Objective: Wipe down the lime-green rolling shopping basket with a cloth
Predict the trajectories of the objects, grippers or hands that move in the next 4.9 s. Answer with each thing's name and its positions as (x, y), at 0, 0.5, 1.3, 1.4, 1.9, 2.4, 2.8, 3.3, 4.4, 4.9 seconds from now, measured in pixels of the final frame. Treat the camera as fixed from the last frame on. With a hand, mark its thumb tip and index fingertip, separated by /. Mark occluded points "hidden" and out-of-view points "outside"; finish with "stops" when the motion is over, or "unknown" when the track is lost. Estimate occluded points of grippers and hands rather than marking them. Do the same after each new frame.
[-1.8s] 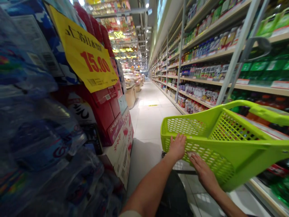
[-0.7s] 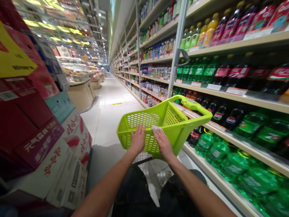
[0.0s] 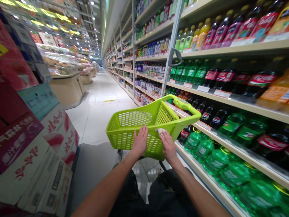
floral wiping cloth: (161, 131) (182, 122) (175, 122) (173, 122) (154, 133) (141, 142) (134, 145) (115, 142) (133, 144) (142, 141)
left hand: (143, 141)/(148, 129) (143, 143)/(147, 129) (142, 143)/(148, 130) (142, 143)/(148, 130) (135, 144)/(138, 132) (125, 145)/(128, 133) (118, 147)/(121, 134) (101, 149)/(102, 137) (122, 143)/(126, 131) (130, 143)/(134, 131)
right hand: (164, 145)/(159, 138) (181, 134)/(180, 124) (175, 138)/(172, 129) (174, 137)/(170, 128) (158, 145)/(152, 139) (146, 148)/(137, 143) (138, 150)/(129, 145) (115, 150)/(110, 147) (138, 149)/(131, 145) (147, 148)/(139, 142)

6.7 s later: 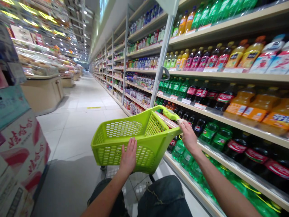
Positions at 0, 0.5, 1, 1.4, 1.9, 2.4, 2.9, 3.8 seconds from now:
lime-green rolling shopping basket: (135, 139) (144, 140) (147, 138) (149, 137) (149, 135) (147, 132) (146, 127) (142, 125)
floral wiping cloth: (181, 122) (172, 124) (155, 130) (141, 135) (111, 141) (106, 143) (105, 140) (121, 149)
left hand: (131, 155)/(136, 141) (133, 157)/(137, 142) (137, 146)/(137, 133) (145, 135)/(142, 134) (112, 144)/(114, 140) (105, 141)/(108, 139) (105, 140)/(108, 138) (121, 151)/(123, 147)
right hand: (183, 131)/(177, 123) (173, 132)/(168, 125) (142, 141)/(136, 134) (143, 137)/(144, 125) (146, 137)/(141, 130) (145, 137)/(140, 135) (144, 133)/(141, 131) (143, 133)/(141, 133)

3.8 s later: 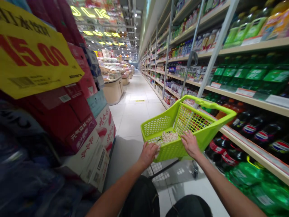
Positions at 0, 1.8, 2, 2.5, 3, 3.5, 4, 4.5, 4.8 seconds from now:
lime-green rolling shopping basket: (182, 130) (173, 127) (171, 124) (173, 127) (174, 128) (173, 128) stops
floral wiping cloth: (157, 149) (177, 154) (160, 143) (156, 140) (157, 139) (159, 145) (171, 156) (166, 159) (170, 167)
left hand: (156, 151)/(159, 148) (172, 157)/(176, 155) (156, 147)/(160, 145) (156, 145)/(161, 142) (155, 144)/(158, 139) (157, 148)/(159, 139) (160, 153)/(160, 149) (167, 159)/(167, 155) (161, 154)/(162, 156)
right hand: (182, 139)/(180, 137) (188, 150)/(191, 141) (185, 147)/(187, 140) (186, 148)/(186, 139) (189, 149)/(189, 140) (181, 149)/(181, 141) (176, 154)/(180, 149) (174, 160)/(175, 160) (176, 161)/(176, 162)

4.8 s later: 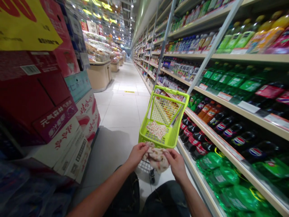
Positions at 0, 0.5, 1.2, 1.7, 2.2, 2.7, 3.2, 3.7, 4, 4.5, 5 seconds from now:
floral wiping cloth: (157, 158) (169, 174) (153, 164) (151, 173) (158, 166) (151, 164) (148, 168) (152, 145) (173, 147) (170, 145) (151, 154)
left hand: (150, 145)/(149, 148) (165, 175)/(167, 164) (144, 154)/(142, 147) (142, 160)/(141, 164) (155, 159)/(154, 150) (153, 159)/(155, 158) (151, 159)/(152, 159) (140, 141)/(145, 133) (139, 142)/(145, 132) (141, 143)/(149, 135) (129, 154)/(136, 143)
right hand: (164, 152)/(162, 153) (172, 147)/(167, 145) (165, 163)/(164, 152) (167, 172)/(167, 175) (162, 152)/(160, 151) (153, 176)/(150, 173) (151, 170)/(142, 162) (155, 147)/(151, 139) (174, 151)/(168, 143) (171, 149)/(166, 141) (153, 158)/(148, 152)

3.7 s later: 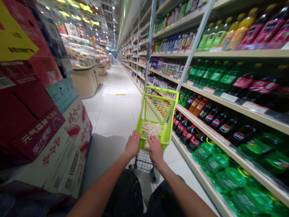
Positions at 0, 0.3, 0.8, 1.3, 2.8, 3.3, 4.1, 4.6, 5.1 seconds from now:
floral wiping cloth: (149, 145) (169, 143) (165, 142) (148, 154) (168, 147) (169, 152) (144, 145) (152, 145) (161, 143)
left hand: (136, 143)/(140, 135) (135, 144)/(140, 134) (138, 145)/(145, 136) (127, 158)/(132, 146) (141, 150)/(148, 138) (141, 151)/(149, 138) (126, 159)/(131, 145) (138, 146)/(144, 136) (143, 148)/(149, 138)
right hand: (152, 147)/(147, 139) (170, 147)/(164, 140) (167, 146)/(162, 139) (151, 157)/(146, 152) (172, 156)/(167, 148) (173, 157)/(167, 149) (146, 153)/(140, 149) (157, 145)/(150, 140) (166, 147)/(159, 140)

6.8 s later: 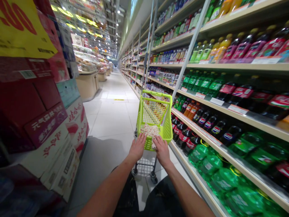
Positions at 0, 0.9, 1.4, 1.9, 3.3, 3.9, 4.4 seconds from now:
lime-green rolling shopping basket: (154, 121) (153, 120) (154, 121) (155, 123) (151, 126) (152, 125) (151, 128)
floral wiping cloth: (154, 143) (149, 141) (155, 140) (159, 143) (182, 151) (177, 140) (166, 136)
left hand: (140, 146)/(146, 136) (138, 143)/(145, 136) (141, 145)/(147, 138) (142, 142)/(148, 136) (142, 128)/(149, 120) (139, 124)/(145, 118) (141, 130)/(147, 123)
right hand: (160, 148)/(153, 140) (153, 146)/(147, 138) (159, 146)/(153, 137) (161, 148)/(156, 140) (185, 157)/(180, 147) (178, 147)/(175, 137) (169, 143)/(166, 133)

